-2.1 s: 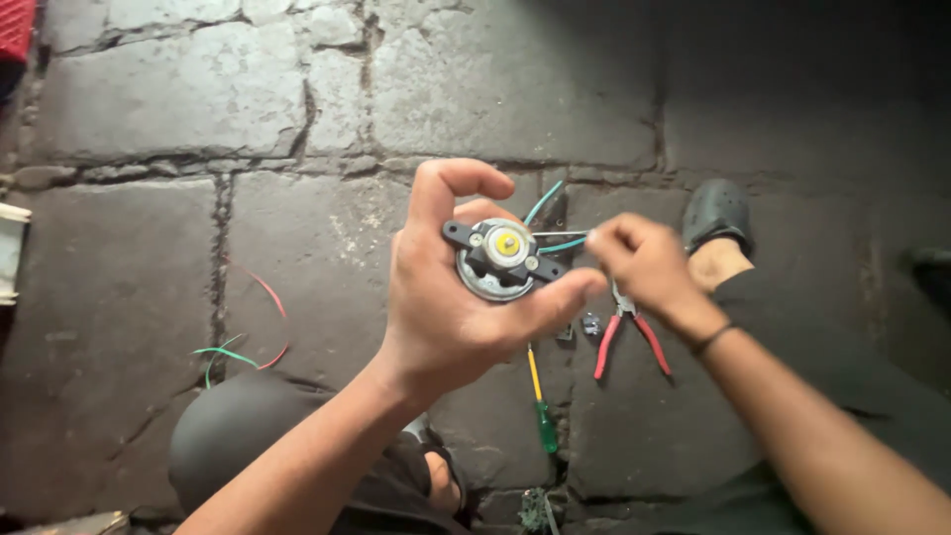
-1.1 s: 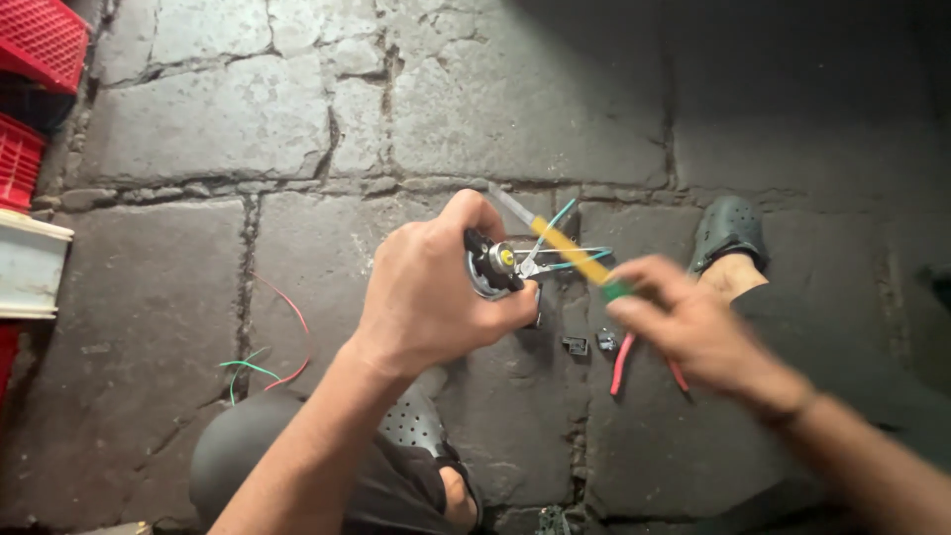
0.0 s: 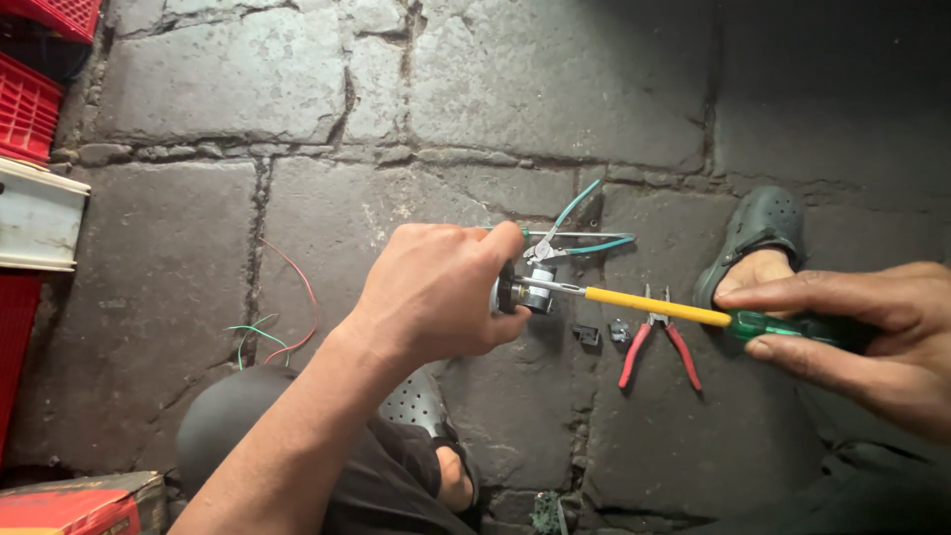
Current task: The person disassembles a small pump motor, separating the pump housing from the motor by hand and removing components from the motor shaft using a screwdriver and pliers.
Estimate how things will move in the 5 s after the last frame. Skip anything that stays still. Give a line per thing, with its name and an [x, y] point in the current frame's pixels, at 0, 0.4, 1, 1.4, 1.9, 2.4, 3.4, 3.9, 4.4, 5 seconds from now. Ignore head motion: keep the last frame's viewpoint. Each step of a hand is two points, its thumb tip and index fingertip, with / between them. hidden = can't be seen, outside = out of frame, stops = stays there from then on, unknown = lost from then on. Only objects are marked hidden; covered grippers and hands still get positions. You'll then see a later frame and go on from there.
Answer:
small round pump motor with black bracket: [504, 287] [506, 288] [527, 313] [552, 313] [575, 310] [567, 298] [562, 300] [561, 302] [564, 297] [552, 291]
large screwdriver with green handle and yellow shaft: [698, 315] [693, 324] [753, 333] [809, 291] [867, 234] [757, 225] [774, 217] [773, 227] [907, 200] [865, 223]
left hand: [520, 315]/[493, 267] [517, 307]/[493, 265] [529, 339]/[509, 296] [578, 353]/[542, 308] [616, 353]/[570, 307] [619, 335]/[572, 298] [618, 335]/[567, 291] [613, 336]/[564, 290] [618, 332]/[571, 286] [613, 317]/[562, 270]
right hand: [761, 347]/[733, 300] [732, 333]/[707, 315] [725, 332]/[749, 298] outside [755, 186]/[808, 161] [682, 237]/[701, 174] [656, 222]/[677, 144] [654, 222]/[666, 160] [728, 191]/[755, 152] [701, 217]/[735, 191]

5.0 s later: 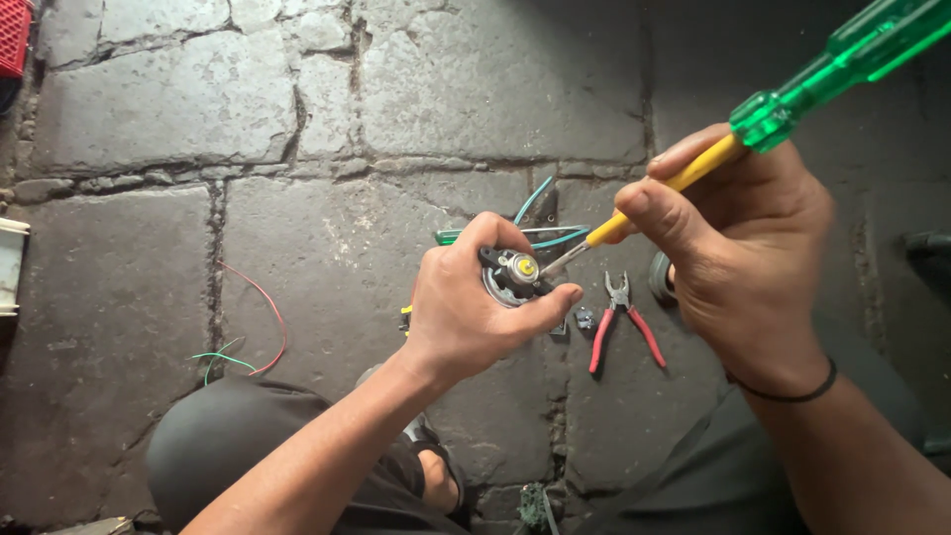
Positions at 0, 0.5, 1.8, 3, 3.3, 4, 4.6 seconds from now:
small round pump motor with black bracket: [513, 276] [513, 276] [524, 284] [533, 290] [539, 299] [532, 287] [489, 269]
large screwdriver with green handle and yellow shaft: [719, 152] [720, 155] [689, 201] [716, 247] [697, 216] [693, 159] [611, 157]
left hand: [570, 294]/[521, 257] [570, 292]/[521, 257] [575, 298]/[526, 264] [592, 316]/[551, 297] [592, 326]/[544, 302] [584, 304]/[539, 280] [542, 277]/[496, 258]
right hand: [633, 191]/[659, 166] [627, 192]/[669, 171] [837, 127]/[829, 113] outside/[934, 212] [909, 76]/[867, 114] [839, 71]/[767, 95] [704, 55]/[687, 31]

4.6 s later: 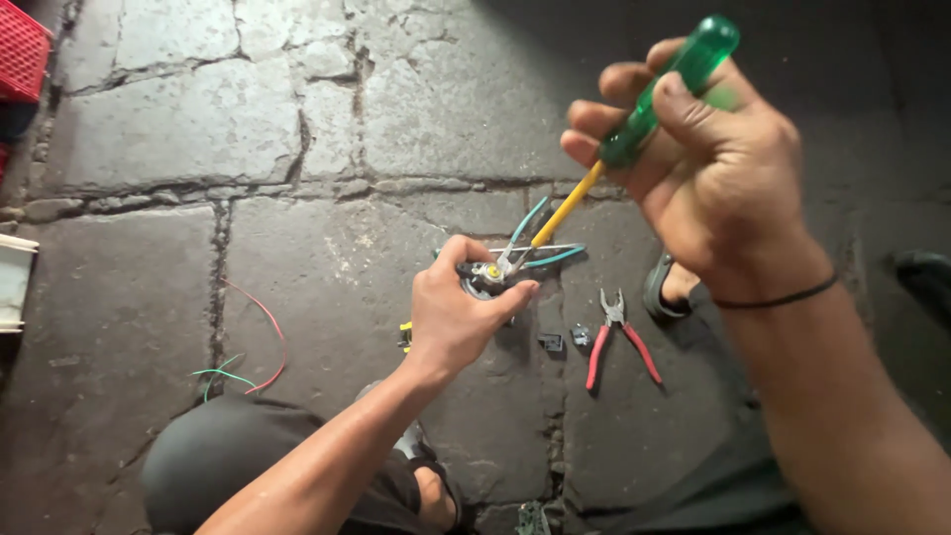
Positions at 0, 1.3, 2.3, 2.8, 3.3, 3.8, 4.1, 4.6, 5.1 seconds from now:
small round pump motor with black bracket: [484, 278] [493, 286] [502, 278] [508, 285] [506, 283] [504, 282] [503, 281] stops
large screwdriver with green handle and yellow shaft: [597, 169] [612, 204] [623, 172] [611, 167] [621, 165] [625, 163] [621, 155] [622, 152] [616, 140]
left hand: [536, 285]/[492, 267] [538, 297]/[501, 281] [555, 294]/[514, 278] [560, 300]/[518, 286] [558, 299]/[516, 287] [559, 297]/[516, 285] [559, 296]/[516, 282] [558, 293]/[518, 277] [556, 289]/[515, 275]
right hand: [678, 76]/[663, 55] [806, 27]/[702, 127] [871, 10]/[702, 83] outside/[708, 68] outside/[721, 66] outside/[719, 57] outside/[707, 64] [773, 9]/[680, 41] [710, 30]/[658, 55]

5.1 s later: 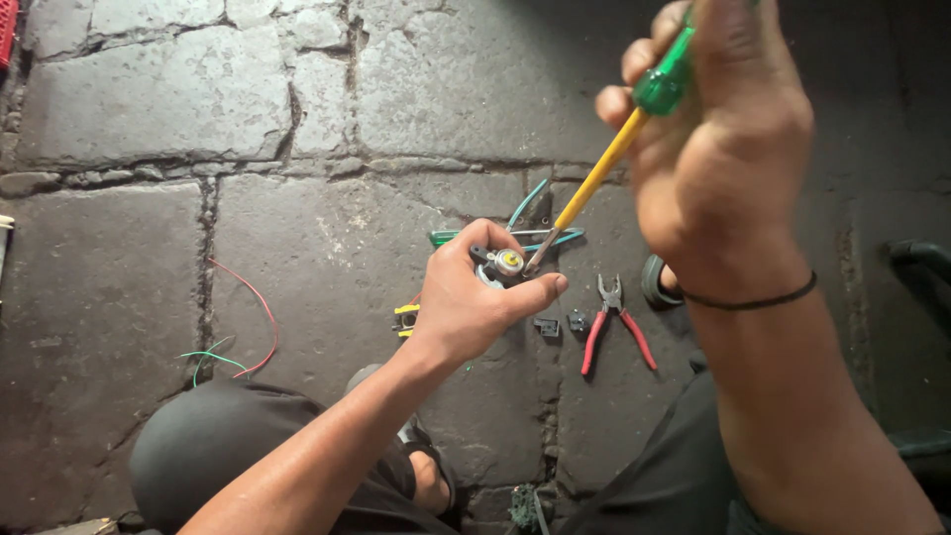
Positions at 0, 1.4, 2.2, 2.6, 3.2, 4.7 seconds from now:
large screwdriver with green handle and yellow shaft: [633, 126] [607, 134] [615, 122] [605, 128] [621, 134] [577, 252]
left hand: [559, 282]/[515, 267] [552, 279]/[509, 263] [549, 276]/[510, 264] [547, 274]/[510, 264] [550, 275]/[510, 261] [544, 279]/[495, 219]
right hand: [746, 4]/[683, 32] [579, 176]/[578, 88] [559, 182]/[558, 142] [561, 190]/[549, 146] [555, 192]/[551, 142] [541, 268]/[546, 263]

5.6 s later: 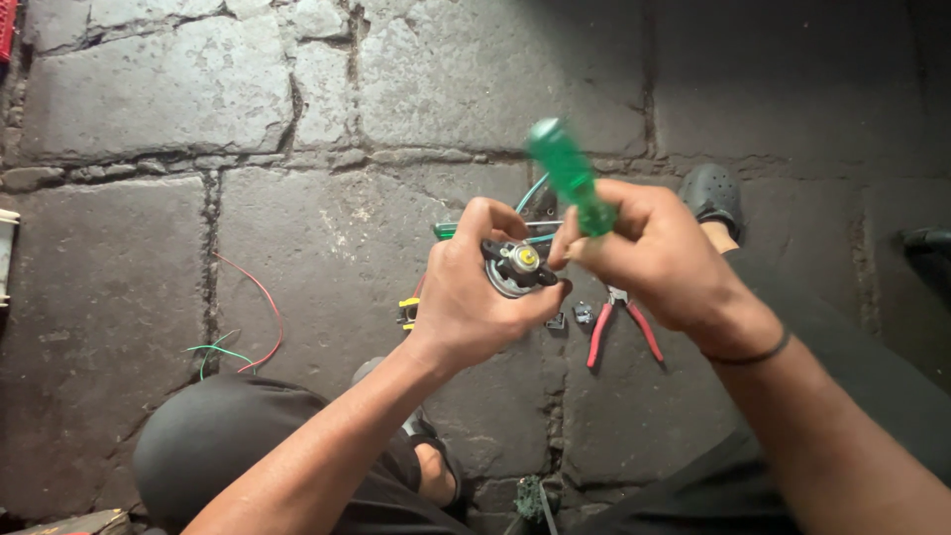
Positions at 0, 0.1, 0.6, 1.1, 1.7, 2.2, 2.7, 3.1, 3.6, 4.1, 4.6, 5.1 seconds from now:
small round pump motor with black bracket: [516, 266] [508, 266] [508, 259] [513, 249] [513, 244] [508, 252] [513, 258] [515, 260] [520, 265] [520, 264] [515, 264] [535, 280]
large screwdriver with green handle and yellow shaft: [599, 226] [632, 220] [601, 246] [608, 251] [621, 252] [688, 169] [713, 149] [728, 135] [718, 139] [719, 148] [708, 157] [704, 168]
left hand: [560, 283]/[514, 229] [558, 283]/[511, 246] [560, 276]/[508, 243] [558, 272]/[490, 198] [548, 269]/[504, 203] [551, 264]/[495, 209] [549, 272]/[502, 213] [549, 272]/[503, 211] [545, 273]/[509, 213] [543, 272]/[507, 217] [539, 272]/[502, 215] [561, 300]/[526, 230]
right hand: [576, 248]/[569, 247] [627, 235]/[613, 222] [549, 253]/[548, 264] [548, 275]/[551, 272] [549, 265]/[547, 257] [705, 126]/[650, 173] [688, 151]/[665, 150] [703, 141]/[679, 151] [685, 145]/[681, 149] [668, 152]/[687, 161] [658, 165]/[664, 173] [724, 168]/[680, 128]

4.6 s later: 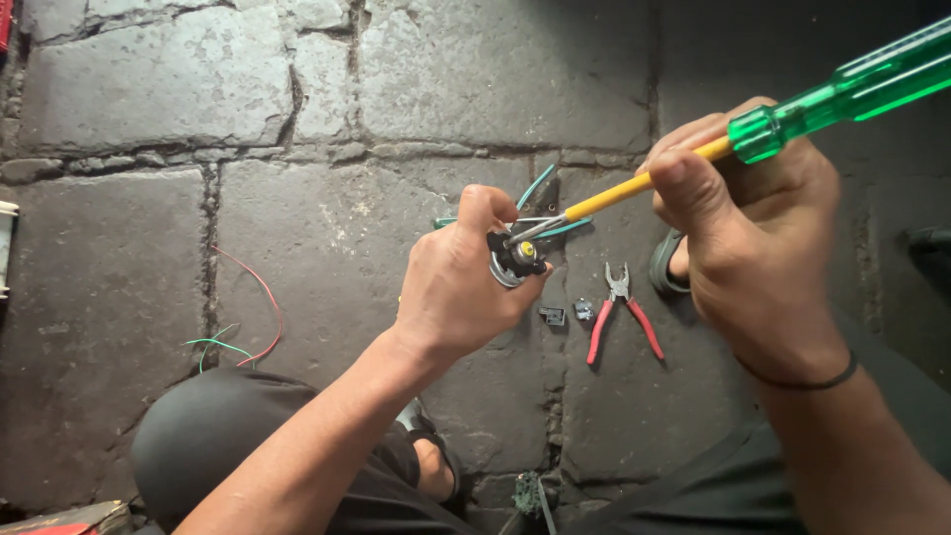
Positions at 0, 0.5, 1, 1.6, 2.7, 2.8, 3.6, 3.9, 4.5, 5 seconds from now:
small round pump motor with black bracket: [516, 259] [536, 275] [531, 276] [541, 293] [554, 303] [558, 317] [544, 296] [544, 297] [571, 327] [574, 337]
large screwdriver with green handle and yellow shaft: [716, 149] [712, 160] [698, 157] [707, 165] [707, 164] [727, 172] [714, 157] [729, 163] [738, 183] [728, 175]
left hand: [540, 266]/[503, 209] [562, 295]/[527, 223] [557, 293]/[521, 234] [557, 326]/[541, 268] [567, 337]/[548, 274] [565, 348]/[558, 275] [560, 321]/[539, 256] [560, 325]/[541, 259] [581, 363]/[572, 287] [582, 380]/[586, 311]
right hand: [664, 157]/[671, 165] [734, 160]/[688, 119] [950, 36]/[872, 60] [932, 19]/[924, 76] outside/[866, 64] outside/[935, 68] outside/[881, 80] outside/[916, 95] outside/[862, 56] outside/[924, 67]

